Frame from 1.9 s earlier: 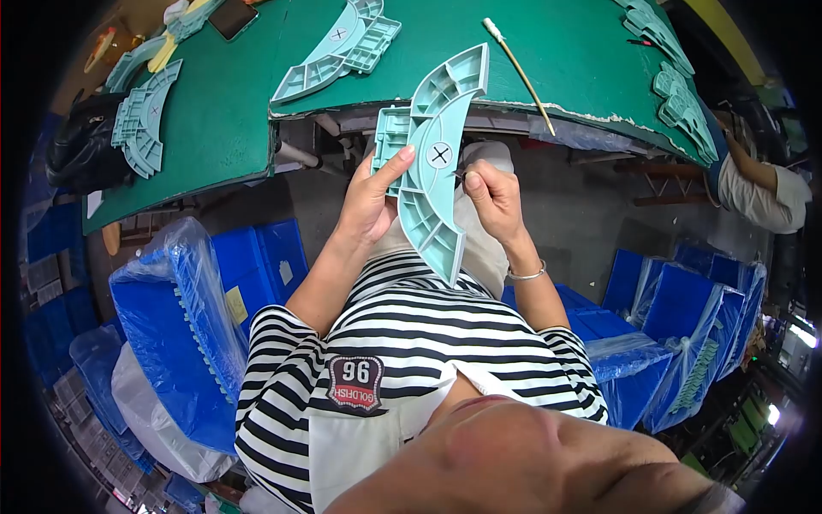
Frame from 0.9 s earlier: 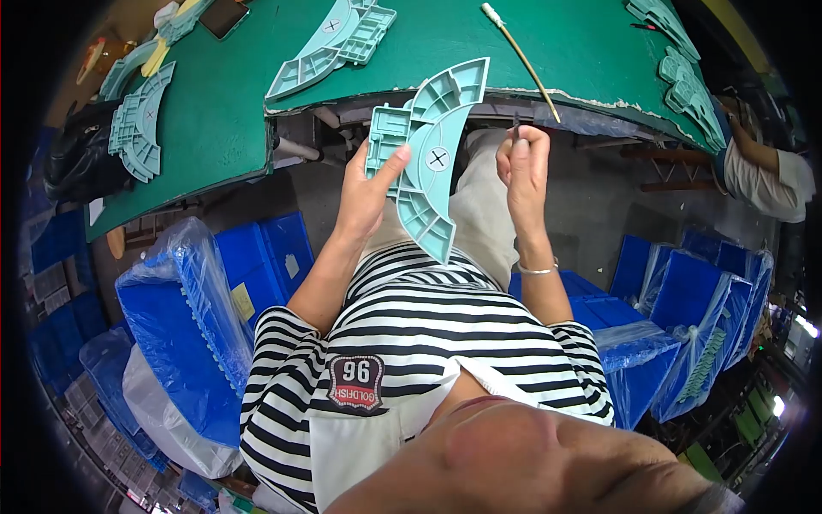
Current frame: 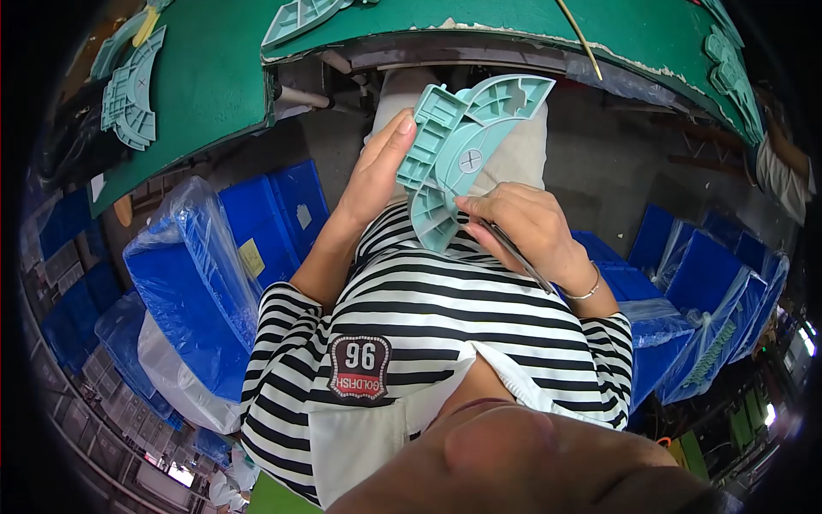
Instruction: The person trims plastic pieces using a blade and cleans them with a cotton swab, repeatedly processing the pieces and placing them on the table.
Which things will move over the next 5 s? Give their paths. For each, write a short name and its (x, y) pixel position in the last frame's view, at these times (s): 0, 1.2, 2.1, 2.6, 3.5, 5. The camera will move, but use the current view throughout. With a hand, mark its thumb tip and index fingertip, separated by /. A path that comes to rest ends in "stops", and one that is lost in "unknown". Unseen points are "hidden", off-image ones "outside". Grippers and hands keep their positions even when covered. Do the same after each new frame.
slim metal utility knife: (506, 244) (500, 253) (488, 246) (486, 244) (484, 246) (490, 256)
left hand: (408, 116)/(440, 123) (418, 127)/(443, 115) (421, 131)/(447, 120) (415, 130)/(442, 120) (436, 144)/(456, 132) (410, 143)/(437, 132)
right hand: (475, 225)/(467, 203) (468, 228)/(462, 209) (458, 219)/(460, 204) (455, 219)/(454, 202) (459, 223)/(466, 216) (462, 230)/(453, 216)

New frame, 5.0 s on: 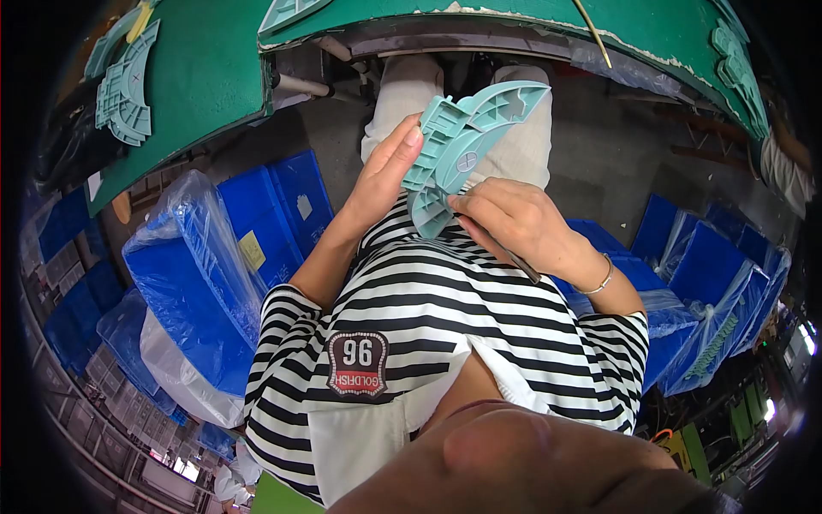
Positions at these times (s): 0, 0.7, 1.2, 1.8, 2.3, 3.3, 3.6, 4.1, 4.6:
curved mint-green plastic piece: (456, 149) (448, 129) (443, 116) (450, 121) (447, 121) (438, 104) (431, 98) stops
slim metal utility knife: (500, 247) (467, 232) (493, 229) (497, 228) (496, 227) (473, 214) (470, 203) (470, 191) (589, 147)
left hand: (415, 129)/(443, 118) (407, 112)/(431, 96) (386, 100)/(422, 87) (392, 108)/(426, 92) (390, 107)/(424, 91) (366, 97)/(408, 83) (360, 93)/(403, 79) (359, 90)/(401, 77) (359, 99)/(394, 74)
right hand: (470, 219)/(461, 205) (455, 205)/(449, 190) (466, 196)/(456, 180) (463, 200)/(458, 179) (460, 196)/(456, 175) (460, 194)/(448, 165) (455, 178)/(453, 157) (452, 182)/(448, 163) (576, 120)/(579, 102)

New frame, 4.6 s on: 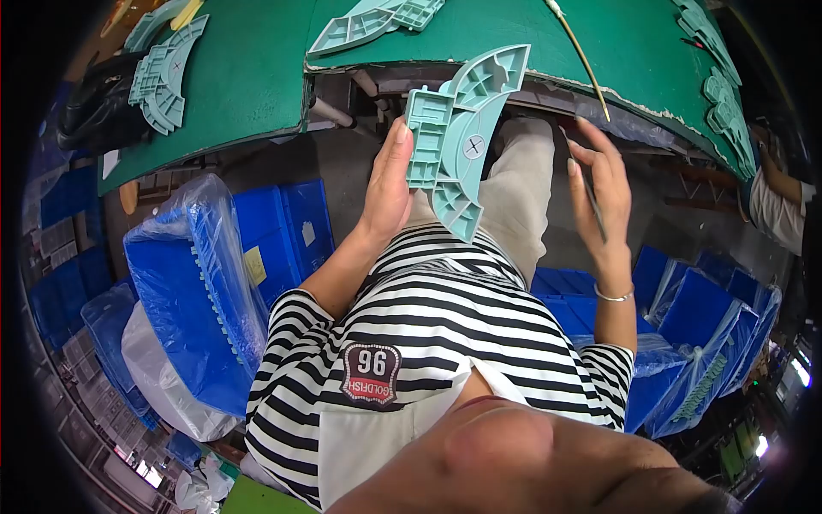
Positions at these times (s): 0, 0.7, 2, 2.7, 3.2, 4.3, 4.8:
curved mint-green plastic piece: (459, 140) (469, 141) (476, 143) (476, 137) (467, 126) (439, 99) (492, 96)
slim metal utility knife: (587, 189) (512, 224) (503, 229) (489, 231) (493, 232) (637, 231) (602, 88)
left hand: (399, 129)/(430, 113) (412, 125)/(442, 111) (422, 130)/(451, 118) (428, 127)/(453, 116) (406, 118)/(440, 106) (448, 165)/(479, 128) (459, 138)/(456, 80)
right hand: (577, 166)/(580, 150) (493, 217)/(491, 198) (483, 210)/(491, 204) (480, 213)/(480, 205) (483, 202)/(482, 190) (638, 196)/(631, 179) (607, 76)/(616, 71)

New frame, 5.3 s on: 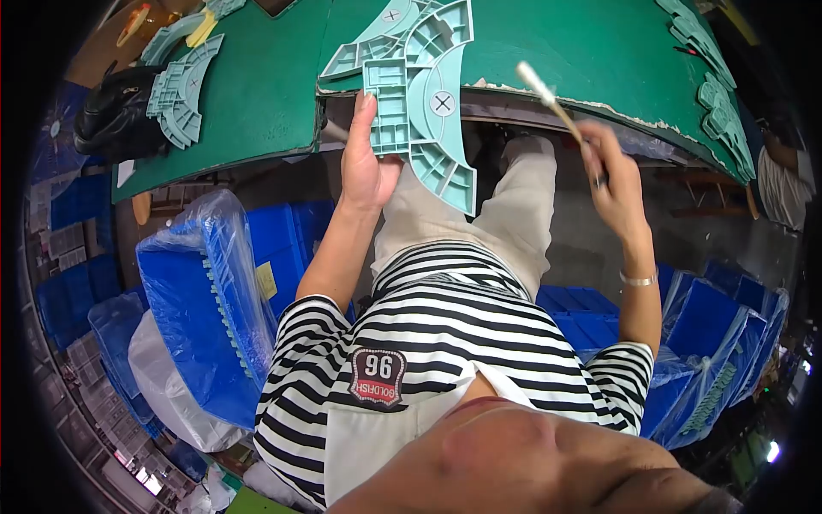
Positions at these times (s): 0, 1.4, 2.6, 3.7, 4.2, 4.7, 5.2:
curved mint-green plastic piece: (425, 105) (419, 94) (427, 92) (444, 103) (459, 89) (471, 100) (480, 104)
slim metal utility knife: (597, 177) (559, 222) (550, 205) (581, 96) (553, 224) (564, 176) (578, 169)
long cotton swab: (565, 118) (514, 177) (502, 169) (571, 64) (558, 66) stops
left hand: (364, 99)/(385, 76) (366, 97)/(371, 71) (367, 106)/(369, 65) (356, 111)/(389, 68) (374, 106)/(389, 55) (398, 93)/(417, 57) (402, 99)/(428, 60)
right hand: (587, 153)/(582, 135) (553, 206)/(556, 202) (545, 199)/(534, 184) (585, 92)/(588, 85) (528, 186)/(513, 145) (531, 166)/(534, 152) (538, 152)/(540, 152)

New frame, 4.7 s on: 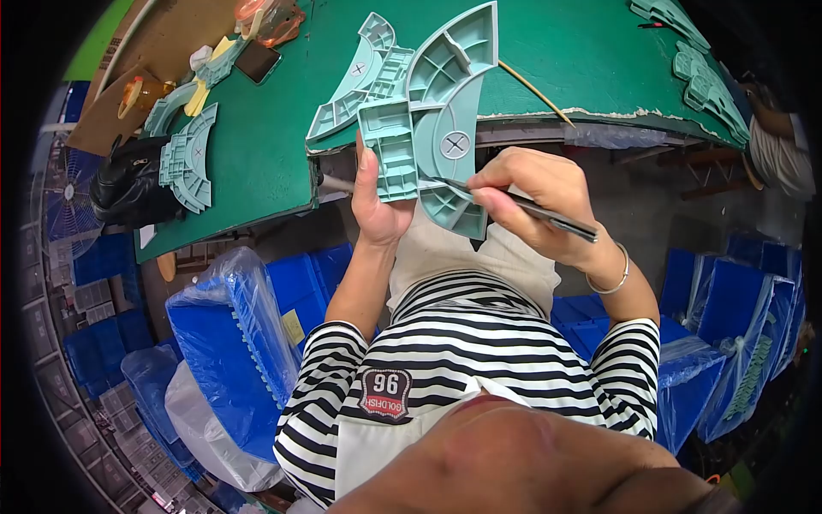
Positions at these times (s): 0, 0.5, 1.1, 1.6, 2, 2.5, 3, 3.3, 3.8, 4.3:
curved mint-green plastic piece: (432, 143) (439, 147) (438, 150) (438, 153) (436, 154) (425, 141) (389, 139) (261, 164) (207, 184) (189, 139)
slim metal utility knife: (516, 202) (531, 191) (520, 200) (514, 204) (524, 199) (532, 219) (441, 219) (468, 209) (566, 179) (575, 191)
right hand: (482, 200)/(483, 186) (486, 185)/(492, 183) (483, 192)/(490, 191) (477, 193)/(484, 194) (482, 191)/(488, 195) (487, 180)/(493, 184) (446, 186)/(445, 189) (451, 172)/(457, 175) (544, 156)/(549, 167) (561, 171)/(565, 185)

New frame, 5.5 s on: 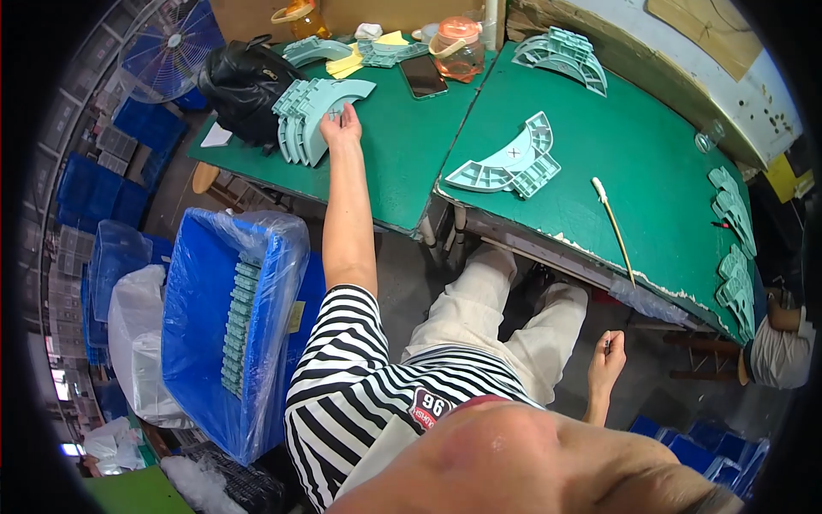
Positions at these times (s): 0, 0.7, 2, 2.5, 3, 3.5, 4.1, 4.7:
curved mint-green plastic piece: (518, 159) (530, 157) (555, 225) (572, 229) (591, 224) stops
slim metal utility knife: (608, 346) (622, 348) (655, 336) (656, 296) (621, 297) (621, 300) (619, 296) (615, 296)
left hand: (319, 113)/(335, 113) (535, 191)/(531, 133) (550, 219)/(551, 210) (569, 219)/(568, 211) (585, 213)/(584, 204) (585, 215)/(584, 203) (583, 213)/(581, 205) (583, 213)/(580, 208)
right hand: (605, 334)/(605, 344) (617, 335)/(617, 347) (649, 334)/(651, 320) (620, 324)/(653, 277) (627, 288)/(619, 278) (627, 289)/(619, 278) (613, 286)/(617, 267) (608, 287)/(613, 262)

